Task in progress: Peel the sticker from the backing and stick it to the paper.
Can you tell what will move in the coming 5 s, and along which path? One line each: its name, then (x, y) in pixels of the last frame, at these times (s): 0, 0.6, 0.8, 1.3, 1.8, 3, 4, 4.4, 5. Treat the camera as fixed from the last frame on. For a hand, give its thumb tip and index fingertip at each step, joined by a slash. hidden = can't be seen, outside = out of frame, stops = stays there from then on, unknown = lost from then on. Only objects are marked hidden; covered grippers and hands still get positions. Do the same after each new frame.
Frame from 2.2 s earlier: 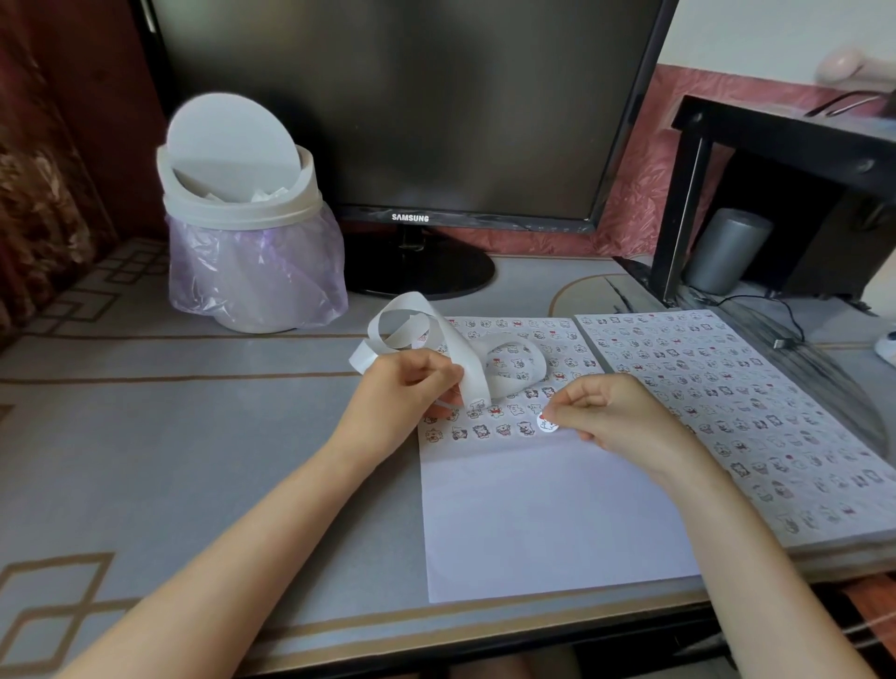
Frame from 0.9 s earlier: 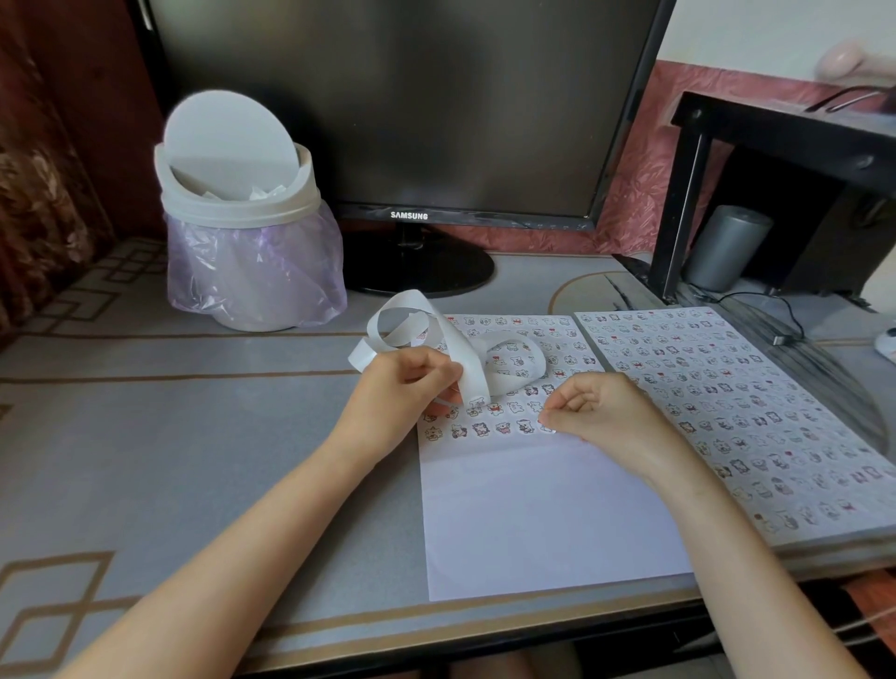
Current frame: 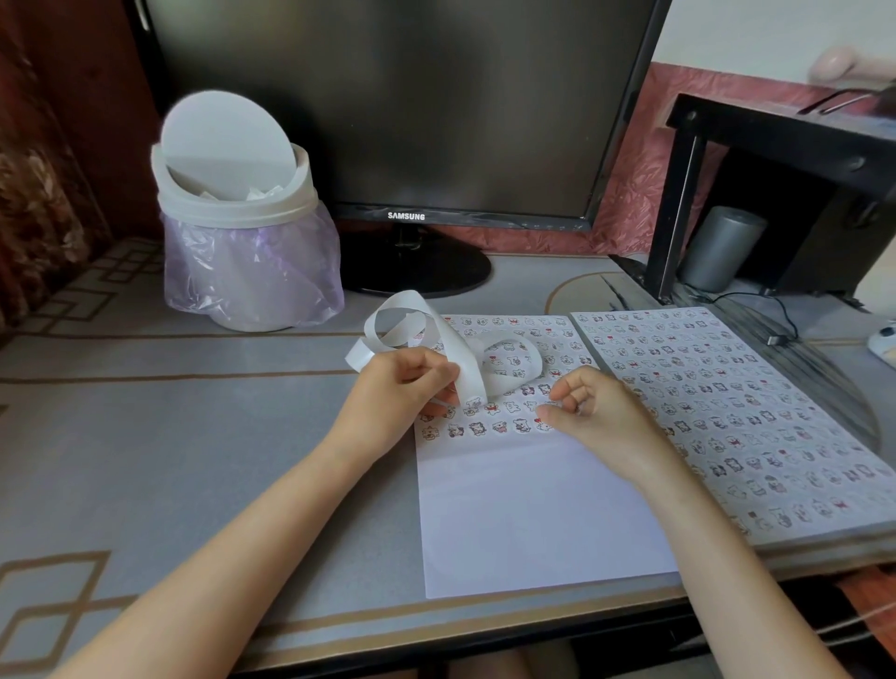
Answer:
small round cartoon sticker: hidden (473, 403) (474, 395) (474, 385) (477, 383) (567, 416) (564, 419) stops
left hand: (453, 364)/(460, 383) (452, 360)/(459, 381) (449, 355)/(456, 378) (455, 344)/(465, 372) (467, 368)/(472, 382) (460, 369)/(463, 386) stops
right hand: (534, 409)/(548, 400) (548, 410)/(550, 399) (525, 375)/(527, 377) (474, 380)/(480, 370) (476, 378)/(478, 373) (562, 411)/(566, 409) (559, 415)/(564, 412) (559, 418)/(565, 414) (560, 418)/(577, 399)

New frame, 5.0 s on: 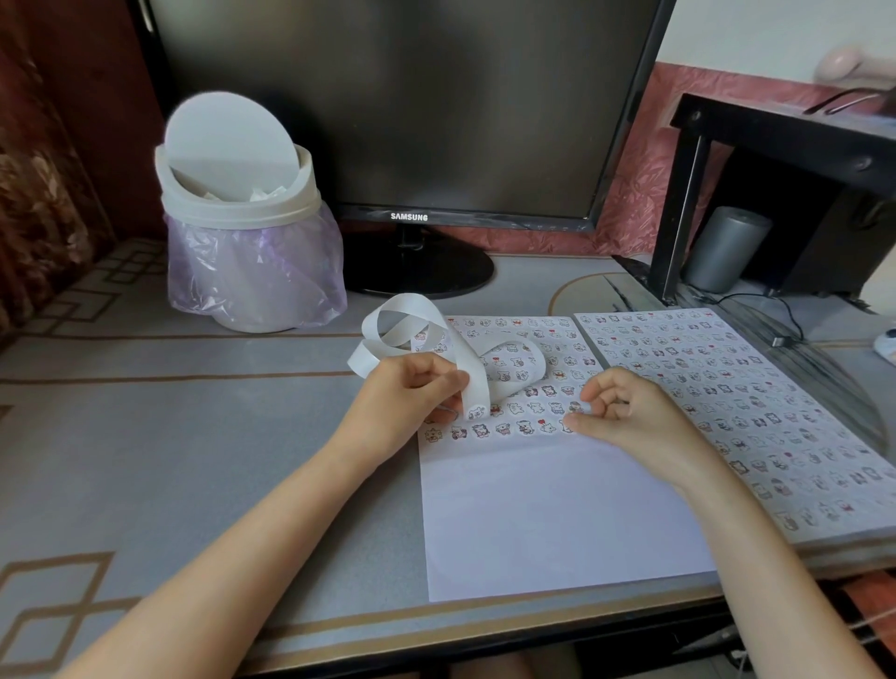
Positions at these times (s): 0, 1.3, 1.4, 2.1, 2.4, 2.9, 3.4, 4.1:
small round cartoon sticker: (477, 412) (477, 411) (476, 411) (476, 405) (474, 389) (485, 380) (485, 385) (496, 381)
small round cartoon sticker: hidden hidden hidden hidden (479, 409) (489, 403) (487, 406) (482, 391)
left hand: (462, 374)/(465, 390) (462, 373)/(464, 389) (462, 373)/(464, 389) (462, 366)/(465, 386) (455, 350)/(460, 371) (476, 367)/(480, 378) (479, 368)/(482, 382) (470, 365)/(472, 385)
right hand: (564, 420)/(580, 400) (558, 423)/(570, 405) (565, 420)/(571, 405) (552, 386)/(560, 394) (478, 388)/(490, 374) (485, 375)/(489, 366) (485, 379)/(489, 372) (491, 380)/(494, 384)

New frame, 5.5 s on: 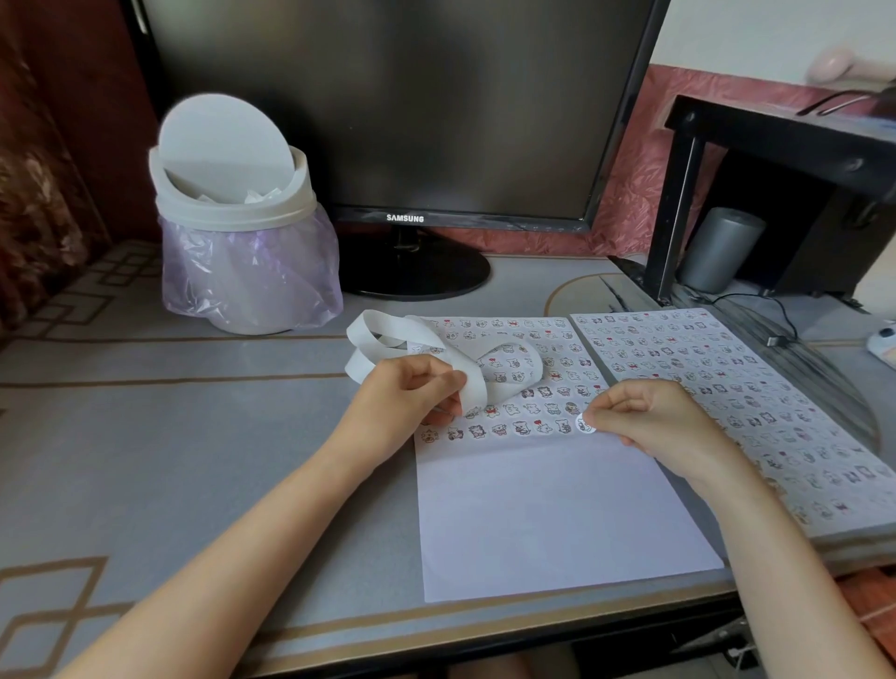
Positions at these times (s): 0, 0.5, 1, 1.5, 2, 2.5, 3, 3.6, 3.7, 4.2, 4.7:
small round cartoon sticker: hidden hidden hidden hidden hidden (474, 405) (476, 387) (481, 384) (480, 384) (493, 385) (606, 409)
left hand: (461, 373)/(464, 393) (460, 374)/(461, 392) (459, 375)/(460, 395) (459, 376)/(460, 396) (458, 374)/(459, 396) (458, 365)/(461, 386) (454, 345)/(460, 370) (472, 368)/(475, 381) (471, 369)/(475, 380) (468, 370)/(471, 388) (468, 380)/(464, 399)
right hand: (581, 417)/(584, 415) (577, 418)/(582, 415) (574, 424)/(584, 419) (575, 405)/(592, 403) (577, 420)/(592, 405) (575, 374)/(577, 372) (478, 383)/(485, 365) (485, 378)/(484, 372) (483, 379)/(483, 372) (490, 384)/(488, 385) (604, 397)/(603, 397)

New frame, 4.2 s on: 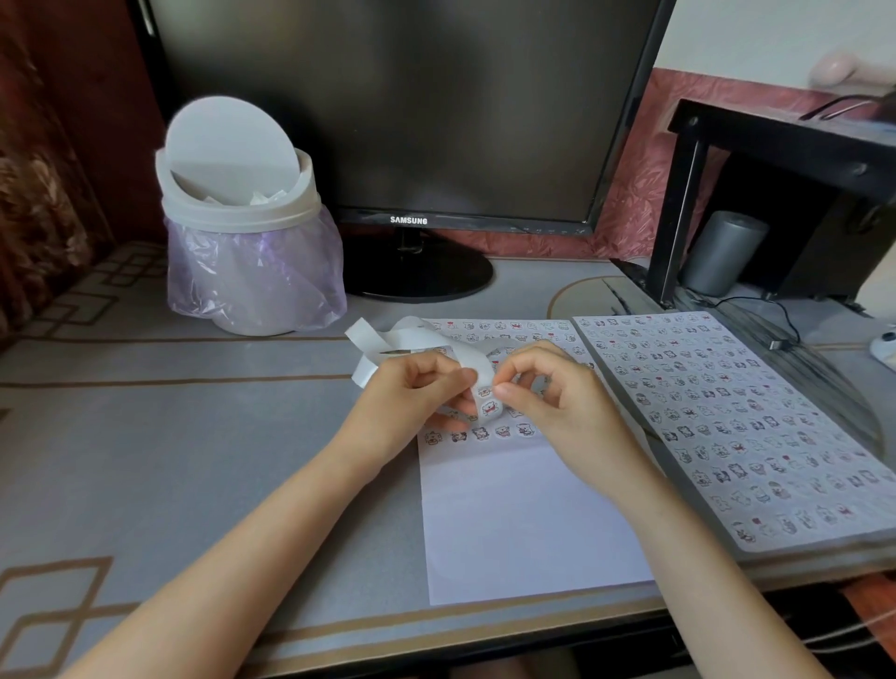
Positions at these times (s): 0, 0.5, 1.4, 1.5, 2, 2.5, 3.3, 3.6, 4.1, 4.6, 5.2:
small round cartoon sticker: (497, 388) (609, 412) (608, 423) stops
right hand: (494, 387)/(492, 388) (607, 400)/(607, 400) (606, 417)/(604, 413) (606, 419)/(604, 414) (603, 419)/(604, 416) (595, 425)/(604, 420) (605, 412)/(610, 403) (609, 422)/(614, 406) (630, 375)/(624, 370) (496, 389)/(503, 377) (494, 388)/(498, 376)

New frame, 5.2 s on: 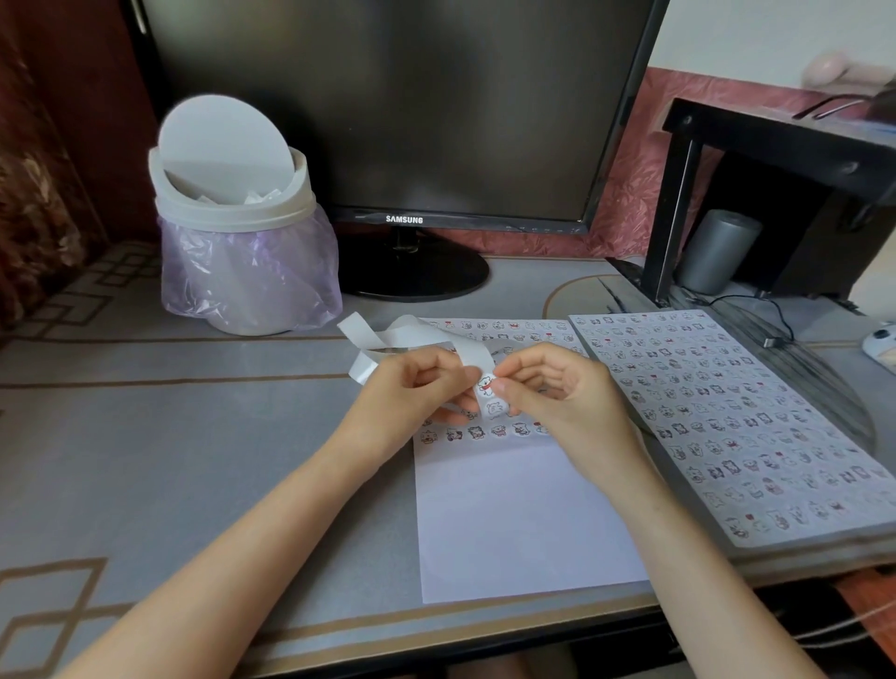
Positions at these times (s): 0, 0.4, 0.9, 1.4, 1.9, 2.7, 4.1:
small round cartoon sticker: (486, 384) (485, 386) (484, 391) (557, 394) (625, 416) (624, 424) (624, 425)
right hand: (489, 387)/(493, 374) (489, 387)/(490, 377) (488, 389)/(491, 391) (556, 389)/(559, 387) (626, 414)/(623, 412) (625, 419)/(623, 420) (620, 415)/(628, 407)

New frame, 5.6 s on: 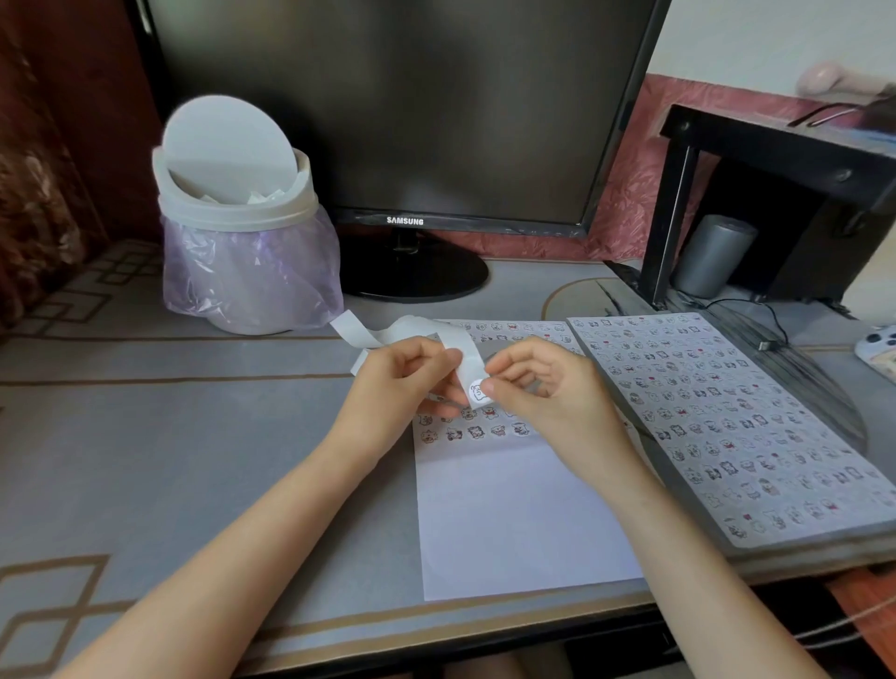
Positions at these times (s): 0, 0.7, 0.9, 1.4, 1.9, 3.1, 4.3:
small round cartoon sticker: (480, 392) (479, 389) (477, 390) (435, 440) (430, 457) stops
left hand: (458, 351)/(460, 378) (472, 370)/(474, 384) (471, 370)/(471, 386) (453, 371)/(449, 390) stops
right hand: (479, 384)/(485, 373) (479, 383)/(483, 380) (477, 383)/(481, 383) (435, 431)/(440, 429) (426, 453)/(432, 451) (426, 449)/(447, 425) (430, 454)/(445, 434)

